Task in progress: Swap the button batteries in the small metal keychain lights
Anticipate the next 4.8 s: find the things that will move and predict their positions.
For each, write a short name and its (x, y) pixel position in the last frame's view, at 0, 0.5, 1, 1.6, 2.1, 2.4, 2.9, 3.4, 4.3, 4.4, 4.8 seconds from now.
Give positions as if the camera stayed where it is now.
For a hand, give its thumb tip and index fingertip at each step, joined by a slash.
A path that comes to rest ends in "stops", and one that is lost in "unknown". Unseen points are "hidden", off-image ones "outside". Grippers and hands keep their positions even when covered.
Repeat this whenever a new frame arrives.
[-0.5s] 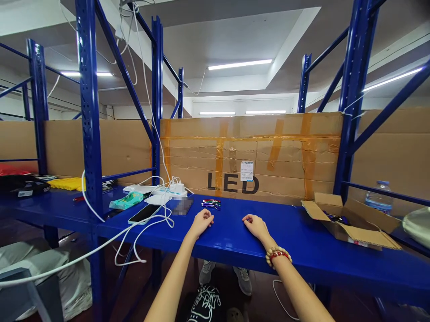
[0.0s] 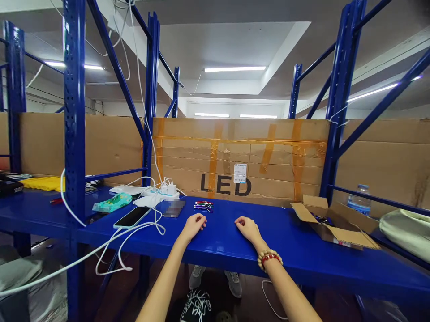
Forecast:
purple metal keychain light: hidden hidden hidden (213, 211) (221, 206) stops
left hand: (207, 216)/(206, 222) (205, 217)/(206, 220) (206, 211)/(206, 211) (215, 212)/(212, 211) (218, 207)/(220, 207) (221, 207)/(222, 208) (220, 208)/(221, 209) (222, 210)/(223, 209) (222, 211)/(222, 212) (221, 210)/(221, 211) (219, 208)/(224, 206)
right hand: (235, 222)/(236, 223) (233, 225)/(234, 221) (222, 219)/(218, 218) (222, 215)/(216, 208) (224, 209)/(223, 211) (225, 207)/(222, 209) (223, 206)/(221, 207) (223, 206)/(223, 212) (226, 205)/(228, 207) (226, 206)/(228, 208) (225, 207)/(226, 210)

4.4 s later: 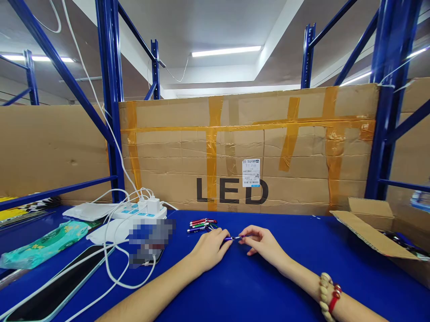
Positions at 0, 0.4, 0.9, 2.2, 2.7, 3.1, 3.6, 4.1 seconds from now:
purple metal keychain light: (232, 239) (232, 235) (232, 239) (235, 243) (236, 247) (235, 240) (230, 236) (231, 237)
left hand: (231, 241)/(230, 241) (227, 237)/(234, 232) (229, 235)/(230, 237) (232, 243)/(236, 243) (232, 243)/(236, 241) (233, 242)/(236, 240) (229, 238)/(233, 233) (230, 241)/(234, 236)
right hand: (239, 237)/(242, 236) (238, 239)/(240, 240) (240, 243)/(237, 242) (237, 252)/(240, 259) (237, 252)/(241, 261) (238, 247)/(236, 253) (236, 242)/(229, 241) (235, 241)/(232, 250)

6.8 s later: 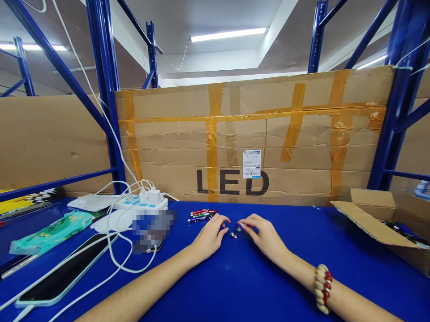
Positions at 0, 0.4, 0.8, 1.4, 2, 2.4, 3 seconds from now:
purple metal keychain light: (224, 227) (227, 233) (229, 232) (230, 231) (230, 223) (233, 229) (236, 230)
left hand: (226, 229)/(232, 225) (231, 236)/(236, 235) (231, 233)/(233, 224) (232, 225)/(232, 234) (228, 223)/(228, 234) (231, 227)/(230, 238) (233, 228)/(230, 238)
right hand: (243, 224)/(235, 224) (242, 225)/(235, 226) (240, 226)/(236, 227) (235, 234)/(232, 235) (237, 231)/(228, 222) (236, 237)/(236, 241) (237, 232)/(239, 241)

